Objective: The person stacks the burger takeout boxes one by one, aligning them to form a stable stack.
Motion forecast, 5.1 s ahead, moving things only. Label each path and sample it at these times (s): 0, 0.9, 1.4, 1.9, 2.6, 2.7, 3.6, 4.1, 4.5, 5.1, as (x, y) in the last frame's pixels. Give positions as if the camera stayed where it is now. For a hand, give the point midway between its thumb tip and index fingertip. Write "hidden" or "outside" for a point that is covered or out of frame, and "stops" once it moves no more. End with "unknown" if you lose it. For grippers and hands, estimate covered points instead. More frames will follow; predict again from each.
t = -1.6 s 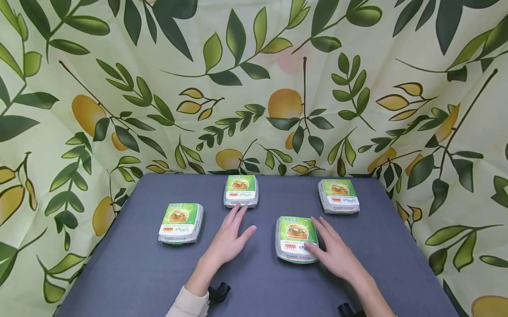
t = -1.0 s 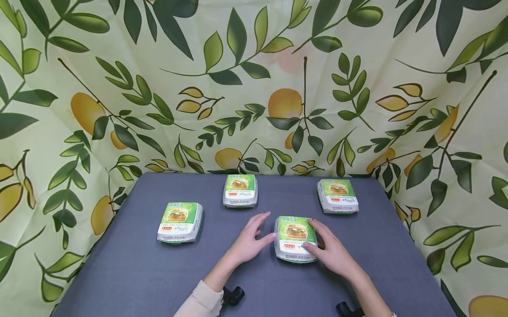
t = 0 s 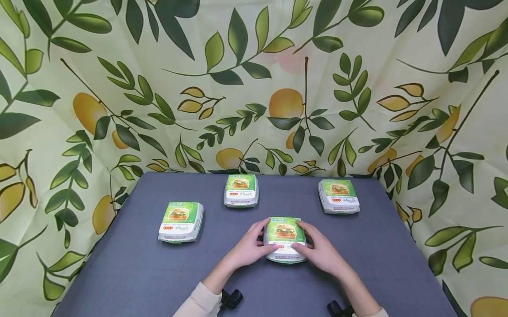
green and white burger box: (285, 240) (271, 239) stops
left hand: (277, 233) (263, 234) stops
right hand: (296, 234) (285, 236) (283, 236) (282, 235) (296, 234) (298, 233) (340, 205) (357, 195) (357, 194) (353, 194)

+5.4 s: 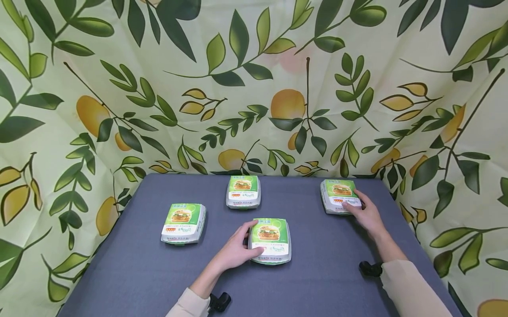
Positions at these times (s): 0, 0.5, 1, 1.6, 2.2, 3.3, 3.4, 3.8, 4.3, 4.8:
green and white burger box: (341, 196) (338, 197) (332, 198) (323, 199) (311, 207) (293, 218) (291, 219) (287, 222) (283, 224) (277, 226)
right hand: (354, 196) (354, 198) (349, 198) (340, 200) (329, 209) (308, 221) (307, 221) (303, 224) (298, 226) (292, 229)

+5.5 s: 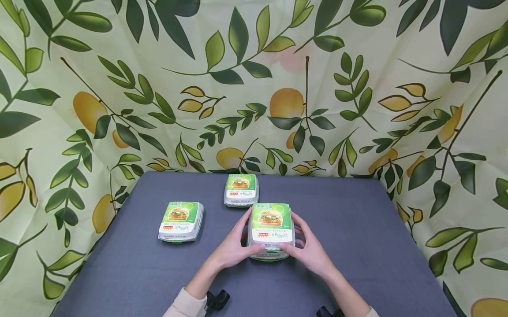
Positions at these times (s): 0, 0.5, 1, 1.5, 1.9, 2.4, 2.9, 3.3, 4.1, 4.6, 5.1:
left hand: (260, 226) (261, 228) (262, 228) (261, 229) (261, 228) (258, 230) (241, 216) (233, 197) (239, 190) (238, 192) (236, 193)

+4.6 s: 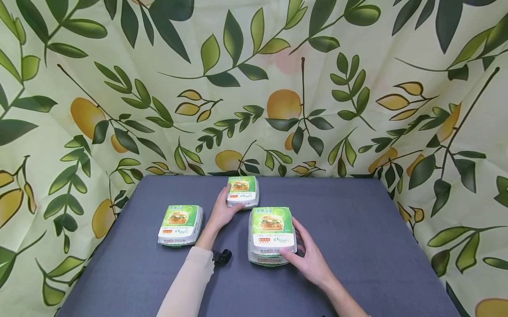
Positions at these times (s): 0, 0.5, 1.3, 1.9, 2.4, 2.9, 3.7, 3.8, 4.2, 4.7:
green and white burger box: (242, 192) (241, 193) (236, 189) (240, 185) (247, 189) (253, 195) (260, 201) (261, 202) (266, 206) (272, 207)
left hand: (238, 194) (236, 196) (229, 192) (232, 189) (239, 193) (246, 200) (253, 206) (254, 207) (258, 209) (260, 212)
right hand: (289, 235) (290, 235) (289, 235) (289, 235) (288, 235) (288, 235) (296, 227) (296, 224) (291, 218) (292, 216)

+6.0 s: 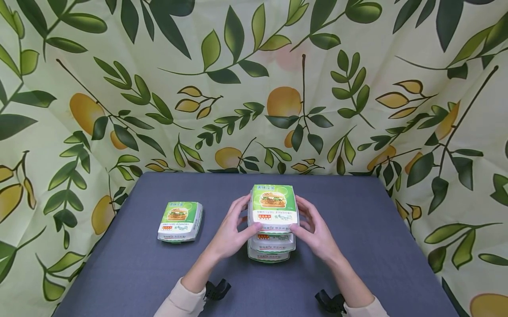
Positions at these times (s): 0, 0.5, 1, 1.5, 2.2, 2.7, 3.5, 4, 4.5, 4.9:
green and white burger box: (180, 221) (180, 221) (180, 221) (180, 221) (180, 221) (183, 220) (195, 211) (203, 203) (212, 195) (219, 189)
left hand: (258, 211) (258, 211) (249, 212) (220, 213) (183, 215) (176, 224) (189, 216) (197, 209) (205, 201) (212, 194)

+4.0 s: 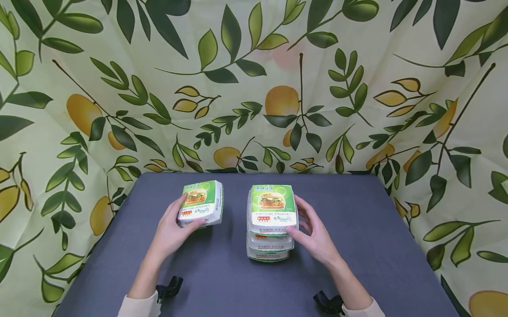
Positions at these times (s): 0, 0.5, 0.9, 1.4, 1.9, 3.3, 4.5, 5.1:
green and white burger box: (201, 203) (209, 195) (216, 189) (227, 186) (240, 188) (262, 187) (272, 186) (274, 187)
left hand: (195, 209) (203, 201) (210, 194) (221, 191) (235, 192) (261, 190) (258, 190) (260, 196)

